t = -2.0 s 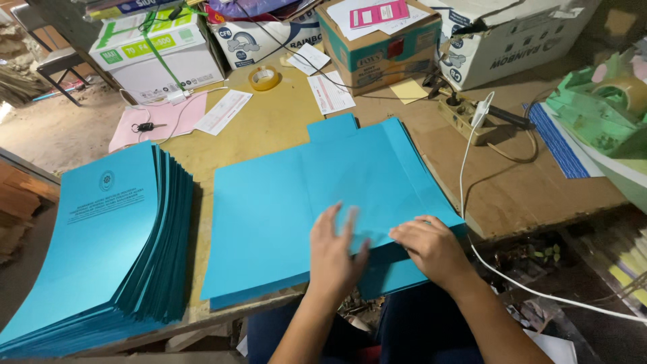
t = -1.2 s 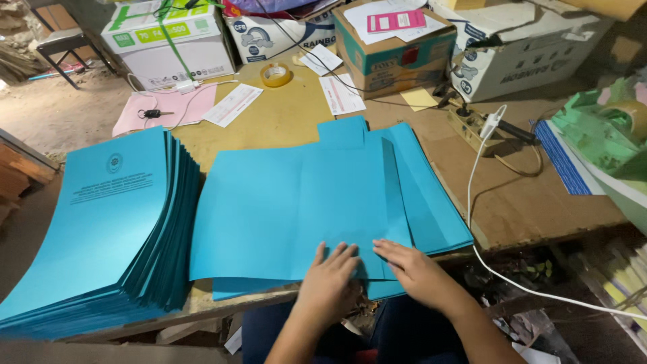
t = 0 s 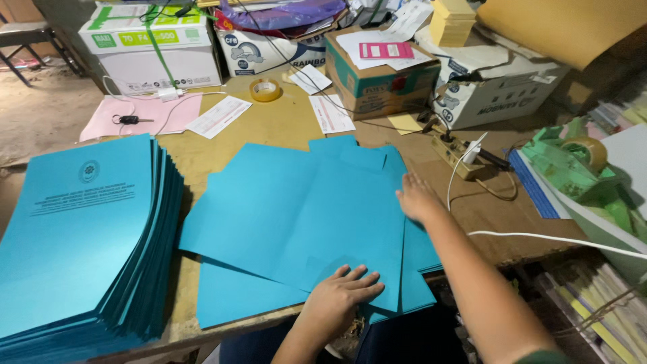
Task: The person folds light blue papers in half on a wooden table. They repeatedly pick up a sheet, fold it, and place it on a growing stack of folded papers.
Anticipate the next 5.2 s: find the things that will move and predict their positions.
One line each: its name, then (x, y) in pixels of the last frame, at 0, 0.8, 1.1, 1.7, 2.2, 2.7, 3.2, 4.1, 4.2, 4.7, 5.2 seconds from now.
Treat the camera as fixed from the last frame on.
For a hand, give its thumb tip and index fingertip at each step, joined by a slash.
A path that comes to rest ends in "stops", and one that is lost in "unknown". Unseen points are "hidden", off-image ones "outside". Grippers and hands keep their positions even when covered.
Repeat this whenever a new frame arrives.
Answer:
light blue paper folder: (303, 217) (332, 261) (331, 249) (323, 235) (318, 243) (341, 238) (342, 238) (151, 199) (92, 186) (73, 224) (70, 236)
left hand: (344, 300)/(382, 287) (290, 334)/(324, 321) (240, 292)/(245, 298) (261, 234)/(241, 206) (273, 237)/(257, 220) (315, 279)/(306, 252) (321, 309)/(317, 272) (10, 256)/(6, 247) outside outside outside
right hand: (395, 192)/(405, 175) (423, 218)/(417, 201) (415, 213)/(406, 211) (380, 212)/(382, 196) (332, 195)/(339, 176) (384, 251)/(394, 225) (397, 227)/(407, 216) (243, 236)/(245, 189) (183, 226)/(191, 173) (125, 239)/(154, 215) (197, 258)/(225, 224)

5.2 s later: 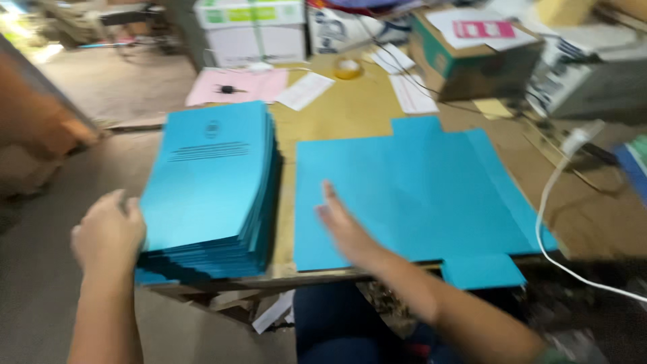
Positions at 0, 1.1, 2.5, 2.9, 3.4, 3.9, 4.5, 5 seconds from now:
light blue paper folder: (404, 197) (423, 197) (409, 193) (403, 195) (388, 191) (381, 189) (393, 190) (420, 212)
left hand: (133, 202)/(121, 194) (455, 253)/(451, 251) (490, 260)/(483, 221) (442, 254)/(454, 233) (469, 264)/(489, 234) (472, 264)/(487, 234) (462, 255)/(493, 236) (405, 250)/(425, 236)
right hand: (315, 202)/(327, 179) (508, 241)/(500, 241) (492, 239)/(489, 237) (531, 234)/(534, 210) (492, 247)/(477, 233) (475, 163)/(475, 146) (524, 220)/(508, 204) (518, 211)/(534, 170)

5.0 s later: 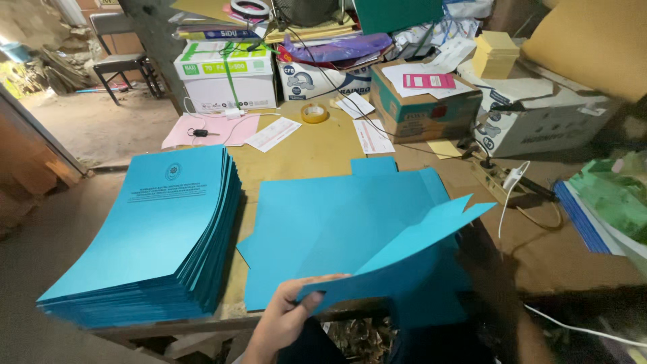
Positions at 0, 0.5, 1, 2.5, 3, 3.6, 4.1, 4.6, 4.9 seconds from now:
light blue paper folder: (359, 253) (357, 239) (354, 252) (366, 244) (380, 248) (348, 151) (167, 186) (150, 214) (158, 215)
left hand: (322, 290)/(347, 276) (283, 236)/(287, 232) (291, 240)/(254, 211) (335, 268)/(324, 240) (335, 298)/(331, 300) (249, 235)/(251, 260) (81, 210)/(74, 223) (77, 241)/(86, 246) (81, 258)/(82, 253)
right hand: (457, 253)/(471, 214) (433, 230)/(440, 210) (409, 237)/(416, 219) (417, 264)/(426, 237) (424, 280)/(436, 270) (384, 255)/(399, 221) (198, 215)/(212, 172) (167, 240)/(192, 212) (210, 222)/(227, 199)

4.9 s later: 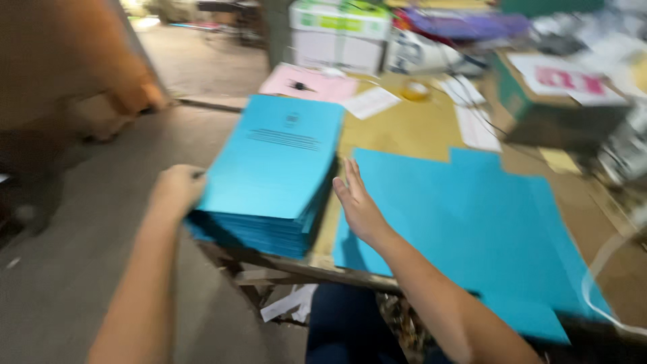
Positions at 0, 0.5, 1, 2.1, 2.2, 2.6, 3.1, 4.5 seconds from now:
light blue paper folder: (455, 222) (455, 222) (461, 233) (463, 227) (459, 227) (453, 224) (448, 228) (422, 214)
left hand: (206, 181)/(204, 177) (465, 265)/(471, 256) (502, 285)/(498, 275) (508, 306)/(502, 287) (507, 306)/(499, 289) (501, 290)/(495, 282) (508, 306)/(507, 284) (549, 294)/(536, 262)
right hand: (335, 177)/(345, 159) (537, 340)/(533, 312) (545, 330)/(535, 310) (563, 316)/(565, 315) (562, 320)/(566, 315) (555, 308)/(552, 286) (532, 302)/(529, 293) (537, 291)/(526, 271)

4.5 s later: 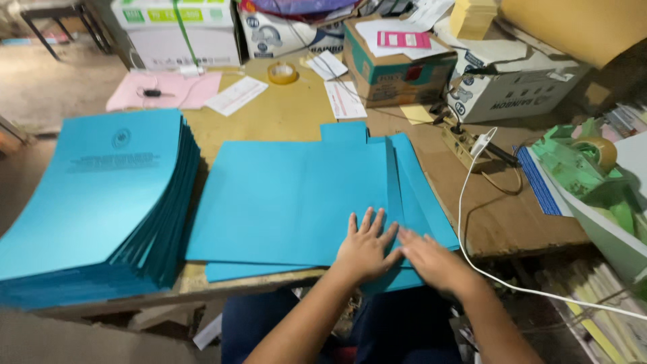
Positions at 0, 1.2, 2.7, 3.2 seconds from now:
light blue paper folder: (301, 202) (303, 205) (333, 231) (328, 237)
left hand: (405, 250)/(397, 222) (403, 248)/(402, 223) (265, 216)/(248, 209) (291, 220)/(276, 201)
right hand: (403, 248)/(396, 230) (397, 233)/(400, 220) (395, 207)/(401, 194) (305, 225)/(301, 202)

